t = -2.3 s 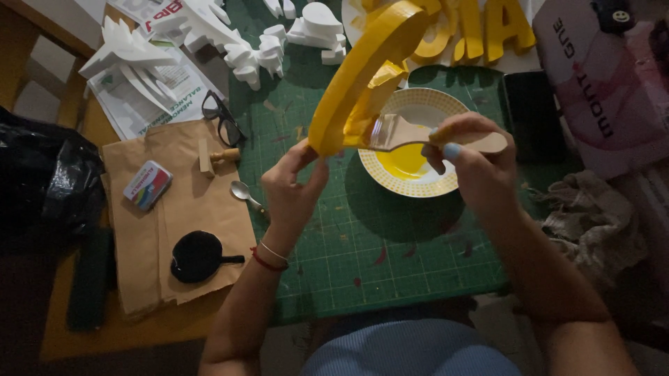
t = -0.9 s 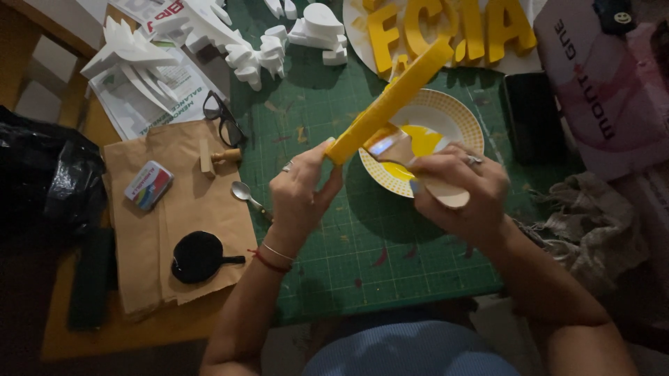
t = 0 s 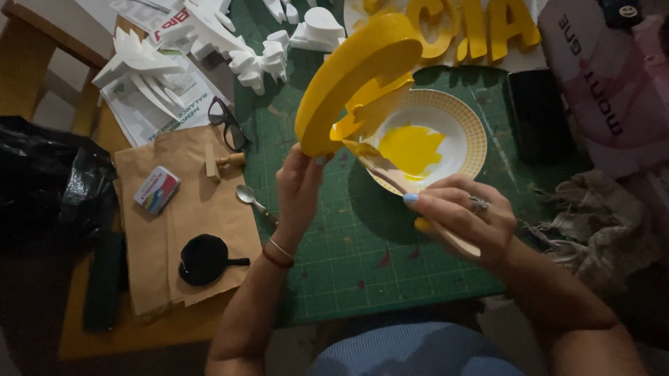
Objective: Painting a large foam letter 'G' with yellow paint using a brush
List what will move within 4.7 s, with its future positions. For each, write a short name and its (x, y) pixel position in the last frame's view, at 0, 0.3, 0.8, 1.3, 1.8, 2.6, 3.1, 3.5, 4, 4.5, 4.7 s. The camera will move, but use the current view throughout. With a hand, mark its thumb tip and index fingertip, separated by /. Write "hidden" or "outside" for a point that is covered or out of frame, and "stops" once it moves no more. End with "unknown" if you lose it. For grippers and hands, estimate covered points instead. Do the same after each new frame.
large yellow foam letter G: (353, 84) (369, 83) (387, 93) (358, 77) (344, 78) (373, 90) (374, 91) (379, 96) (343, 98) (321, 148) (324, 146)
wooden-handled paintbrush: (408, 194) (422, 174) (409, 156) (433, 167) (439, 136) (463, 126) (472, 128) (481, 109) (484, 96) (430, 114) (421, 119)
left hand: (316, 158)/(318, 143) (325, 163)/(325, 148) (333, 167)/(328, 149) (322, 161)/(318, 145) (327, 160)/(322, 142) (336, 162)/(323, 140) (337, 163)/(325, 142) (335, 162)/(326, 141) (316, 168)/(325, 154) (310, 213)/(329, 199) (315, 212)/(336, 201)
right hand: (420, 214)/(411, 204) (435, 190)/(428, 170) (416, 161)/(400, 146) (448, 173)/(433, 166) (453, 153)/(445, 141) (479, 141)/(470, 130) (489, 134)/(473, 128) (496, 111)/(479, 108) (507, 107)/(515, 99) (467, 105)/(453, 98) (458, 112)/(445, 105)

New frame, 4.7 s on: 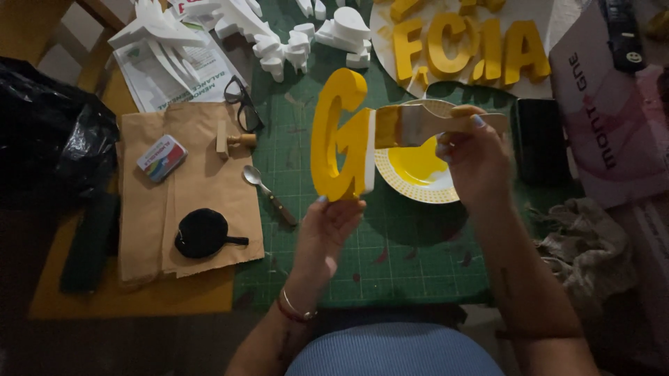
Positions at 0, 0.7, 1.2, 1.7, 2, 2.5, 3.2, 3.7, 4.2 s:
large yellow foam letter G: (342, 136) (353, 138) (340, 127) (323, 120) (317, 119) (344, 125) (336, 121) (328, 114) (331, 123)
wooden-handled paintbrush: (439, 123) (443, 128) (433, 137) (426, 180) (414, 193) (420, 158) (442, 154) (436, 140) (433, 163)
left hand: (324, 198)/(344, 191) (331, 200)/(353, 193) (324, 194)/(348, 188) (310, 189)/(331, 181) (308, 188)/(326, 179) (323, 197)/(348, 190) (322, 191)/(346, 183) (322, 194)/(341, 184) (320, 195)/(340, 187)
right hand: (475, 120)/(464, 112) (478, 125)/(464, 114) (455, 162)/(448, 154) (436, 197)/(428, 182) (426, 207)/(414, 201) (455, 155)/(442, 158) (488, 136)/(464, 139) (473, 127)/(457, 128) (479, 158)/(470, 153)

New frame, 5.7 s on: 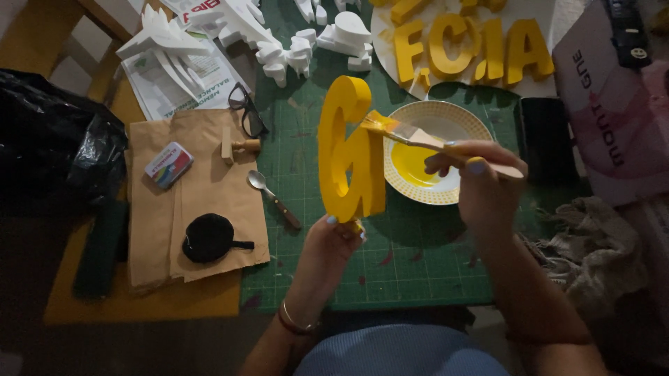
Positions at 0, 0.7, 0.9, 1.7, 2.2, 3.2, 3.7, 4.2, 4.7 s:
large yellow foam letter G: (350, 149) (340, 142) (348, 155) (357, 167) (341, 158) (345, 159) (349, 160) (343, 159) (355, 161)
wooden-handled paintbrush: (439, 146) (461, 172) (495, 151) (468, 154) (490, 133) (409, 152) (414, 143) (391, 195) (437, 140)
left hand: (333, 217)/(354, 208) (327, 212)/(346, 213) (325, 217)/(328, 204) (316, 220)/(315, 207) (311, 213)/(328, 210) (325, 217)/(323, 209) (329, 221)/(323, 216) (329, 220)/(327, 216) (338, 228)/(329, 217)
right hand: (477, 161)/(451, 149) (520, 186)/(469, 172) (561, 149)/(522, 156) (488, 140)/(474, 152) (527, 150)/(521, 148) (418, 158)/(414, 162) (423, 160)/(421, 163) (401, 207)/(396, 205) (448, 150)/(438, 138)

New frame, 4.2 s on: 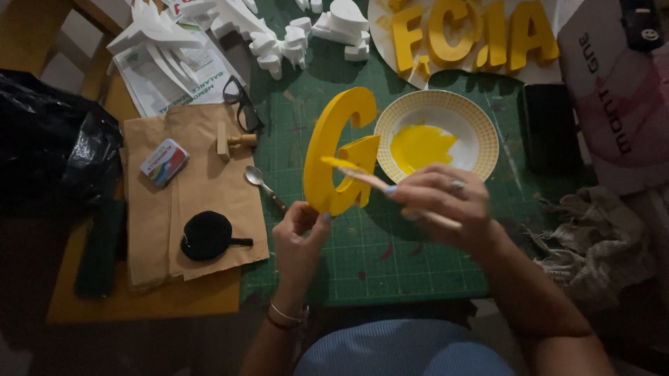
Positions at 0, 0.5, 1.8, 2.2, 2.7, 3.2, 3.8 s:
large yellow foam letter G: (340, 153) (352, 155) (330, 140) (354, 146) (335, 143) (320, 131) (358, 157)
wooden-handled paintbrush: (389, 190) (435, 131) (362, 219) (405, 159) (385, 169) (388, 199) (410, 139)
left hand: (327, 216)/(325, 212) (336, 224)/(327, 213) (324, 203)/(305, 195) (336, 207)/(319, 194) (320, 202)/(300, 190) (302, 194)/(283, 181) (339, 217)/(337, 206)
right hand: (400, 202)/(394, 200) (447, 142)/(437, 129) (369, 237)/(362, 234) (445, 144)/(436, 134) (395, 185)/(391, 182) (403, 216)/(394, 210) (419, 158)/(414, 153)

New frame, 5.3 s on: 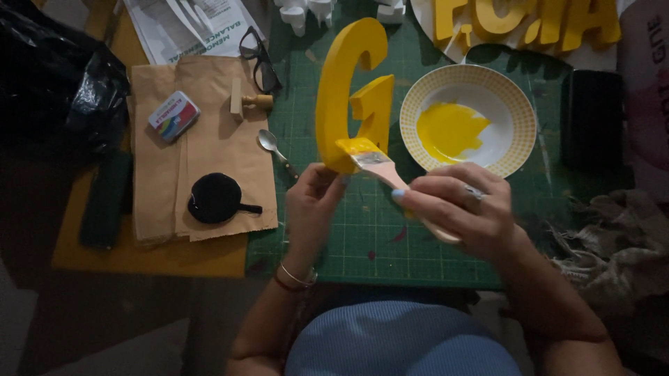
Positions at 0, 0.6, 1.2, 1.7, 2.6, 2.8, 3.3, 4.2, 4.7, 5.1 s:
large yellow foam letter G: (353, 96) (343, 91) (344, 94) (301, 83) (328, 89) (329, 87) (316, 90) (320, 89) (324, 90) (317, 88)
wooden-handled paintbrush: (397, 185) (397, 194) (434, 123) (416, 189) (379, 188) (379, 186) (369, 198) (377, 205) (370, 192) (393, 166)
left hand: (344, 179)/(341, 168) (334, 176)/(333, 166) (333, 180)/(332, 168) (311, 169)/(307, 169) (337, 180)/(323, 169) (336, 179)/(325, 168) (325, 169)/(315, 164) (331, 174)/(317, 166) (329, 172)/(321, 166) (322, 169)/(316, 163)
right hand: (411, 206)/(398, 198) (402, 208)/(394, 205) (447, 147)/(442, 133) (433, 201)/(417, 189) (369, 205)/(390, 202) (367, 213)/(387, 209) (362, 227)/(377, 222) (365, 234)/(386, 224) (358, 224)/(370, 214) (395, 203)/(395, 196)

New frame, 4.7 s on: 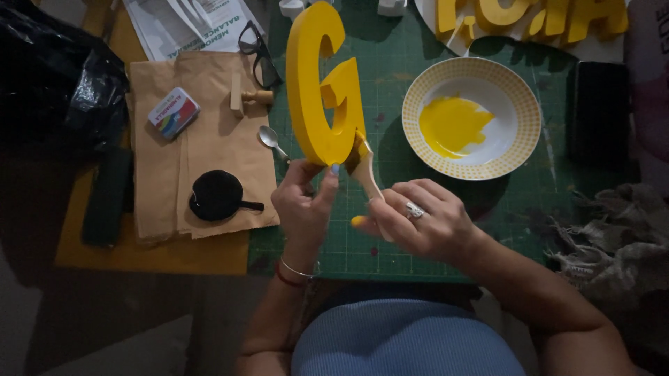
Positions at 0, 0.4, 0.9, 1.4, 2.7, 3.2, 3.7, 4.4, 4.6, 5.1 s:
large yellow foam letter G: (324, 84) (318, 81) (325, 79) (334, 82) (358, 69) (447, 25) (444, 34) (384, 21) stops
wooden-handled paintbrush: (371, 186) (394, 159) (388, 171) (394, 192) (517, 79) (499, 92) (496, 92) (499, 75) (442, 102) (431, 114)
left hand: (330, 167)/(322, 161) (323, 164)/(316, 158) (325, 167)/(319, 159) (332, 167)/(324, 160) (336, 157)/(347, 142) (413, 117)/(423, 100) (388, 102)/(399, 96) (354, 82)/(352, 74) (352, 81)/(349, 74) (353, 85)/(347, 77)
right hand: (359, 219)/(371, 208) (396, 197)/(396, 190) (402, 191)/(393, 189) (412, 203)/(398, 203) (521, 97)/(517, 88) (485, 98)/(491, 74) (484, 102)/(488, 78) (490, 116)/(499, 92) (439, 146)/(444, 119) (435, 150)/(434, 123)

